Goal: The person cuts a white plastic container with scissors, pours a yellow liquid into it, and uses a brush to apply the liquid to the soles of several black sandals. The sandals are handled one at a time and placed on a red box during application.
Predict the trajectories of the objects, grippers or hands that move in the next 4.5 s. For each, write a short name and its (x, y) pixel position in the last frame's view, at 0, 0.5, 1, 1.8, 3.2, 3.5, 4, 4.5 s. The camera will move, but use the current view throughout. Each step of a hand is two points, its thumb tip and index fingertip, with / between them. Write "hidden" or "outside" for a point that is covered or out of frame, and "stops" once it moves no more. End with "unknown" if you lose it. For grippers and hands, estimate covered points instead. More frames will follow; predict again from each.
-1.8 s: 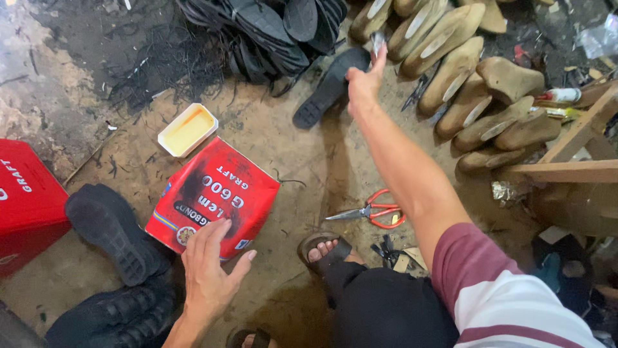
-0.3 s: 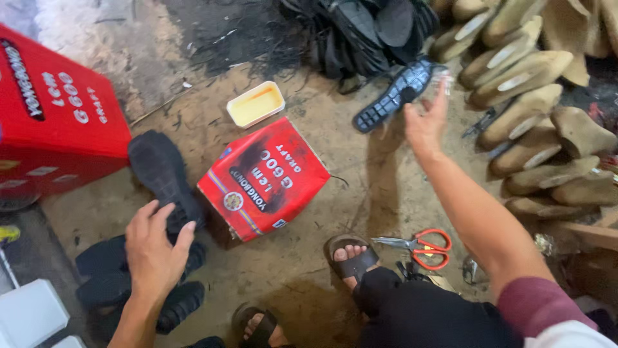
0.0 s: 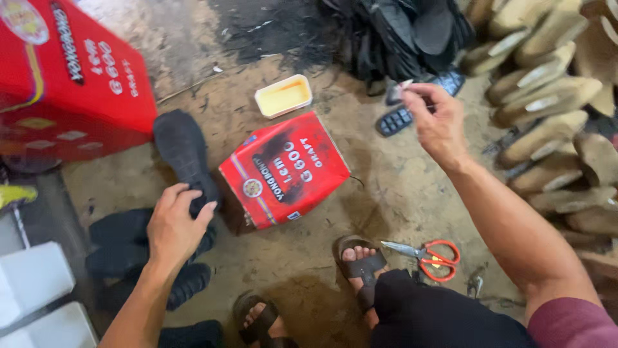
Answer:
black rubber sandal sole: (188, 164) (274, 169) (290, 180) (292, 178) (293, 175) (295, 165) (289, 167) (289, 167)
small whitish glue applicator: (400, 91) (305, 83) (298, 87) (324, 123) (317, 182) (304, 185) (289, 180) (295, 221)
left hand: (210, 205)/(197, 193) (262, 235)/(257, 221) (270, 241)/(267, 220) (284, 235)/(278, 211) (286, 232)/(280, 209) (290, 221)/(284, 198) (274, 215)/(261, 186) (272, 210)/(257, 178)
right hand: (404, 93)/(404, 84) (300, 81)/(300, 80) (287, 87)/(291, 84) (329, 127)/(325, 122) (332, 182)/(322, 175) (321, 182)/(311, 175) (301, 188)/(291, 180) (318, 222)/(295, 216)

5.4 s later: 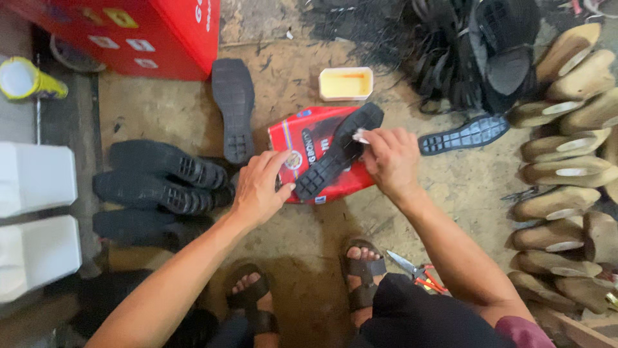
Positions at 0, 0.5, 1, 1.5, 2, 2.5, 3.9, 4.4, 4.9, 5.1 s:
black rubber sandal sole: (338, 153) (338, 153) (338, 153) (338, 153) (356, 165) (446, 175) (466, 164) stops
black rubber sandal sole: (235, 110) (235, 110) (235, 110) (235, 110) (235, 110) (235, 110) (232, 114) (238, 111) (331, 159) (335, 163)
small whitish glue applicator: (361, 136) (369, 106) (376, 106) (362, 170) (406, 144) (505, 172) (367, 84) (357, 81) (374, 92) (360, 120)
left hand: (290, 187)/(288, 152) (289, 189)/(286, 152) (289, 189)/(286, 153) (291, 194)/(293, 159) (328, 222)/(323, 176) (320, 235)/(325, 193) (245, 165)/(233, 144) (234, 159)/(229, 147) (299, 219)/(304, 204) (297, 219)/(306, 199)
right hand: (358, 155)/(352, 143) (382, 105)/(382, 99) (388, 108)/(384, 102) (365, 179)/(367, 161) (377, 175)/(414, 151) (463, 172)/(523, 171) (363, 80)/(366, 77) (345, 77)/(350, 73) (373, 94)/(375, 86) (359, 126)/(362, 119)

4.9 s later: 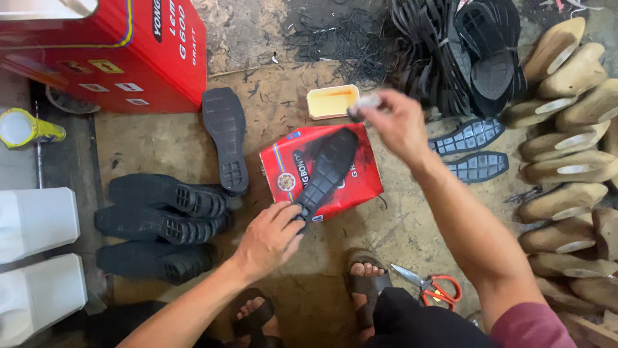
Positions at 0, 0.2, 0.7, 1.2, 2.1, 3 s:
black rubber sandal sole: (324, 177) (329, 180) (326, 183) (326, 181) (332, 170) (334, 164)
small whitish glue applicator: (363, 106) (352, 134) (337, 162) (359, 128) (326, 188) (299, 220)
left hand: (299, 239)/(303, 223) (298, 238)/(304, 218) (297, 239)/(296, 216) (299, 237)/(297, 215) (297, 226)/(297, 201) (280, 207)/(286, 180)
right hand: (362, 108)/(363, 100) (351, 141)/(354, 133) (345, 173)/(344, 171) (360, 136)/(361, 130) (336, 194)/(328, 185) (314, 222)/(297, 212)

